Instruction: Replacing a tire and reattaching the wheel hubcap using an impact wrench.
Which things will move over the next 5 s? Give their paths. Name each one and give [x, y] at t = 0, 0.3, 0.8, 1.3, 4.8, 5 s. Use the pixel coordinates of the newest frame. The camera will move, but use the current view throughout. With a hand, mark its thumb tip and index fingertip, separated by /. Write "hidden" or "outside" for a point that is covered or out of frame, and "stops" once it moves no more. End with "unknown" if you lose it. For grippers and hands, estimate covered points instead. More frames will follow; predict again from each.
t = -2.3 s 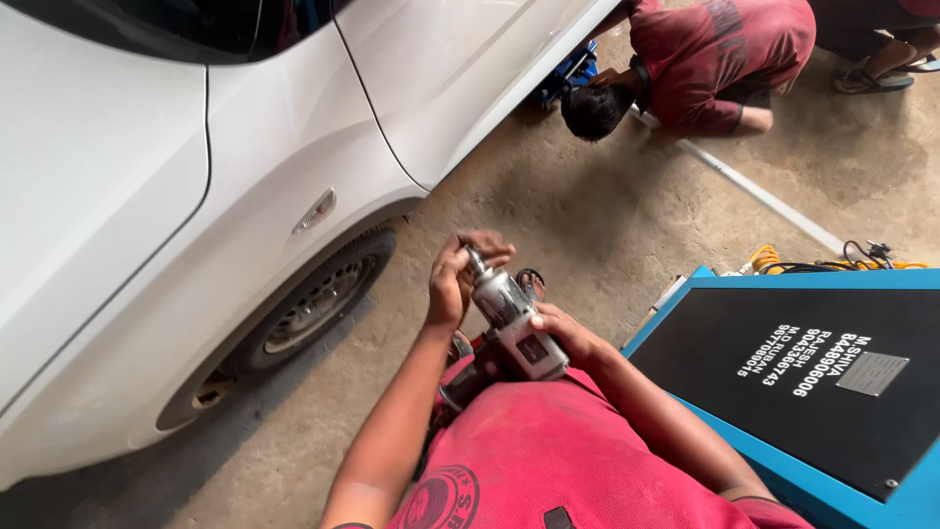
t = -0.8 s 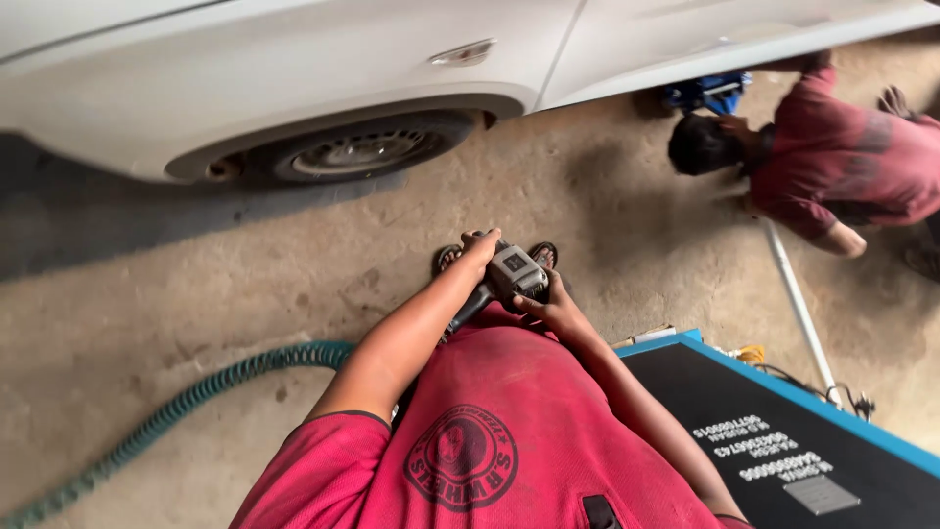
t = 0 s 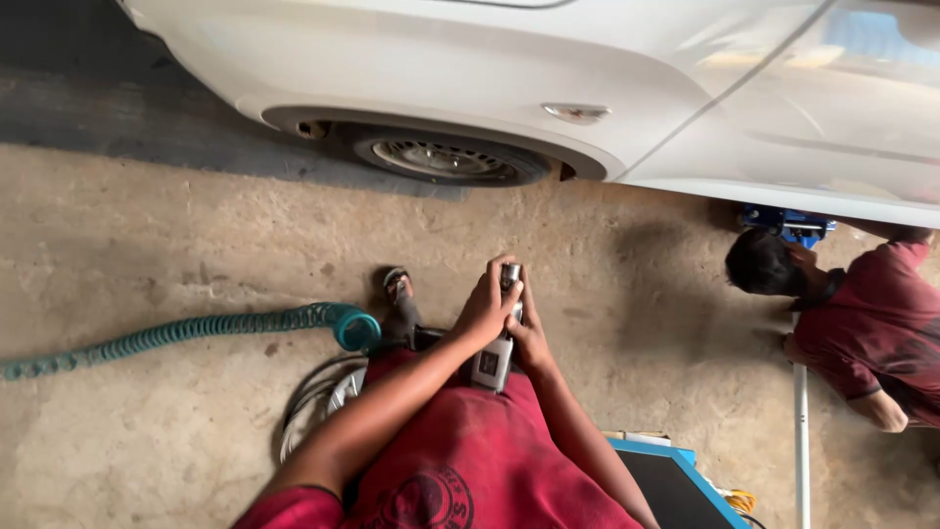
silver pneumatic impact wrench: [496, 350] [470, 313] [440, 298] [503, 300] hidden hidden
silver plastic hubcap: [347, 394] [347, 394] [347, 394] [347, 394] [330, 424] [327, 364]
teal coiled air hose: [206, 326] [156, 193] [213, 185] [281, 342] [326, 359] [326, 359]
left hand: [519, 287]/[507, 259] [474, 267]/[473, 263] [404, 309]/[411, 265] [471, 292]/[467, 282] [388, 413]/[381, 434] [388, 391]/[368, 403]
right hand: [507, 319]/[522, 269] [459, 300]/[487, 263] [434, 264]/[455, 233] [504, 266]/[510, 250] [545, 130]/[565, 138] [550, 130]/[557, 106]

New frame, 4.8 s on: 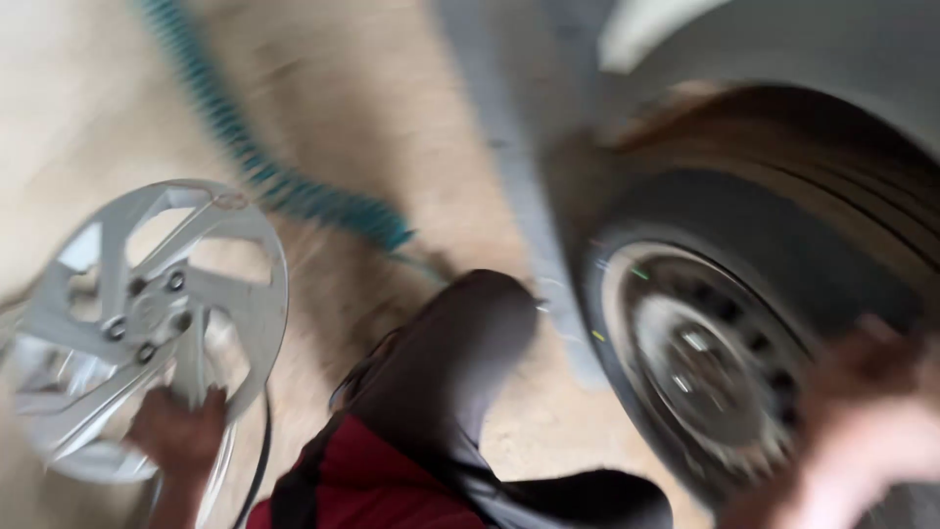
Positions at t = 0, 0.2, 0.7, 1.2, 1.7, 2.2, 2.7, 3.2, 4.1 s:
silver pneumatic impact wrench: hidden hidden hidden hidden hidden [641, 484] [641, 484] [641, 484] [603, 453]
silver plastic hubcap: [153, 323] [253, 259] [454, 328] [609, 440] outside outside outside outside outside
teal coiled air hose: [250, 162] [250, 162] [250, 162] [250, 162] [250, 162] [250, 162] [250, 162] [250, 162] [515, 267]
left hand: [220, 397]/[179, 409] [255, 376]/[217, 358] [336, 405]/[336, 359] [396, 415]/[428, 382] [555, 517]/[589, 508] outside [563, 310]/[563, 308] [416, 286]/[430, 274] [555, 394]/[602, 388]
right hand: [878, 335]/[881, 377] [935, 340]/outside outside [692, 485]/[708, 449] outside outside outside outside [701, 463]/[687, 415]

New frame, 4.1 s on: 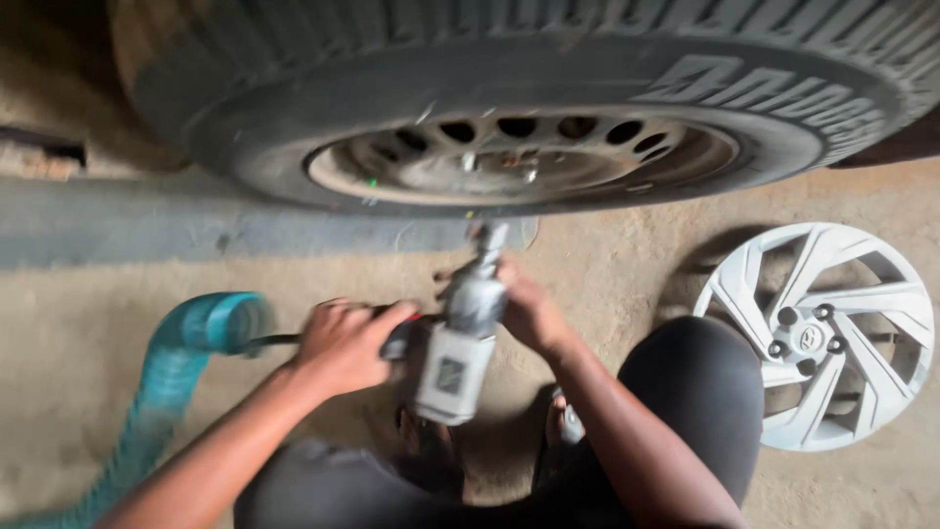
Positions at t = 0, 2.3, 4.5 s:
silver pneumatic impact wrench: [458, 350] [440, 229] [474, 279]
teal coiled air hose: [162, 389] hidden [425, 362]
left hand: [390, 355]/[410, 302] [361, 192]/[375, 141] [467, 276]/[437, 247]
right hand: [501, 270]/[480, 229] [450, 177]/[440, 131] [478, 198]/[471, 146]

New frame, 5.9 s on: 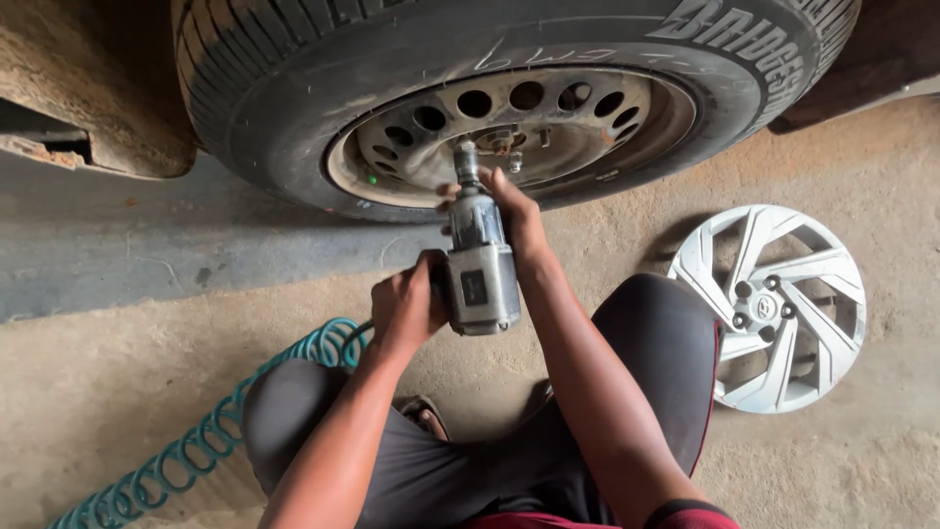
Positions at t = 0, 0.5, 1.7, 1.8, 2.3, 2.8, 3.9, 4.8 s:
silver pneumatic impact wrench: [479, 272] [483, 272] [495, 310] [492, 309] [508, 287] [511, 264] [509, 253] [516, 300]
teal coiled air hose: [184, 458] [201, 455] [199, 453] [197, 457] [213, 444] [228, 435] [212, 445] [213, 452]
left hand: [452, 286]/[445, 260] [452, 288]/[447, 255] [460, 331]/[461, 296] [461, 331]/[462, 297] [464, 314]/[463, 266] [479, 296]/[471, 250] [468, 275]/[466, 244] [470, 323]/[475, 281]
right hand: [494, 171]/[459, 155] [500, 148]/[450, 145] [516, 139]/[460, 154] [513, 139]/[462, 156] [537, 181]/[493, 200] [523, 187]/[486, 194] [531, 173]/[490, 204] [527, 164]/[488, 178]

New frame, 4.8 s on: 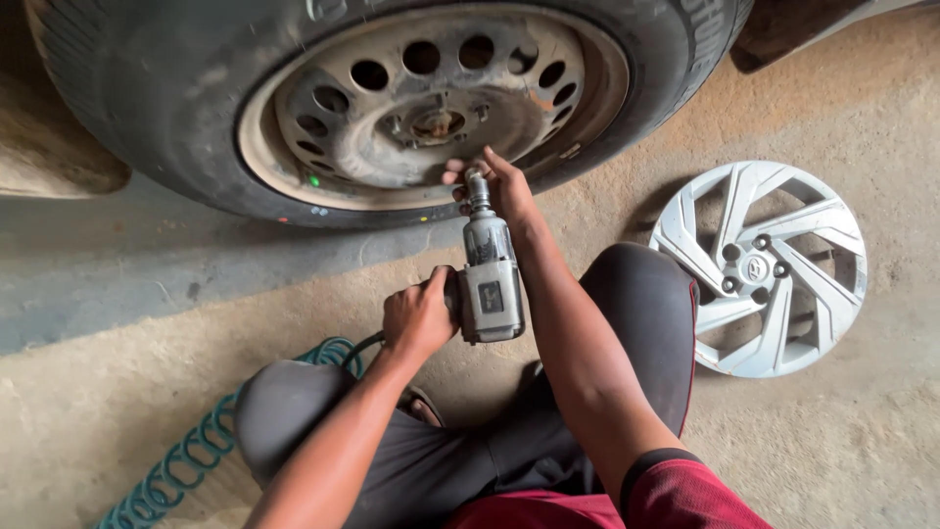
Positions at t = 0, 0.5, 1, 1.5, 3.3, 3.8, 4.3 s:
silver pneumatic impact wrench: [489, 285] [484, 330] [373, 353] [347, 295] hidden hidden hidden
silver plastic hubcap: [756, 269] [756, 269] [756, 269] [756, 269] [756, 269] [756, 269] [755, 288]
car tire on steel rim: [426, 106] [426, 106] [426, 106] [426, 106] [427, 106] [460, 89] [482, 78]
teal coiled air hose: [188, 456] [229, 424] hidden hidden hidden hidden hidden
left hand: [445, 312]/[446, 270] [419, 328]/[441, 297] [322, 346]/[346, 317] [349, 361]/[355, 335] [1, 26]/outside unknown
right hand: [487, 145]/[449, 164] [504, 196]/[498, 200] [716, 360]/[715, 350] [709, 367]/[745, 362] [757, 115]/[762, 34] [765, 299]/[771, 298] [695, 347]/[714, 335]

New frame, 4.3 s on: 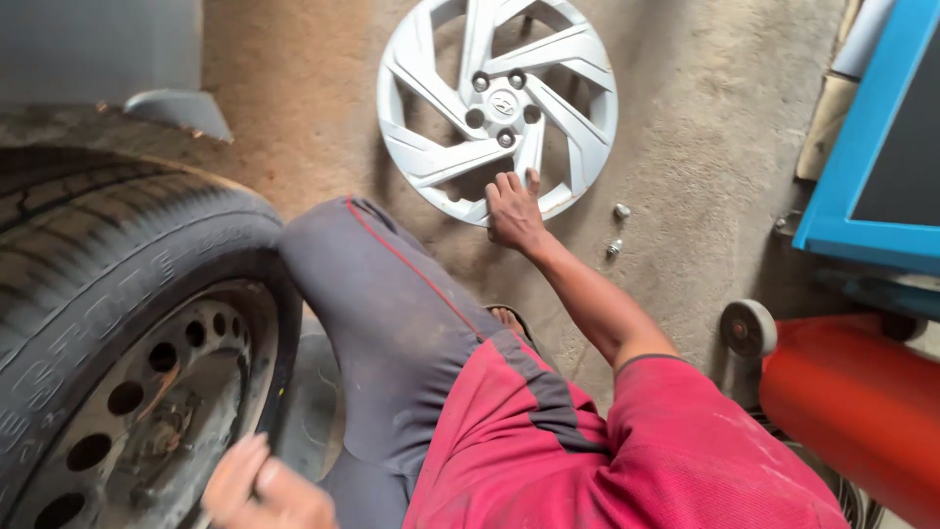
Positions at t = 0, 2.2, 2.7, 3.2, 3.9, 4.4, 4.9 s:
silver plastic hubcap: [499, 106] hidden hidden [249, 487] [263, 330] [241, 322] [225, 452]
right hand: [499, 213]/[495, 194] [736, 268]/[753, 273] [515, 96]/[501, 67] [582, 155]/[589, 123] [445, 337]/[425, 327] outside outside

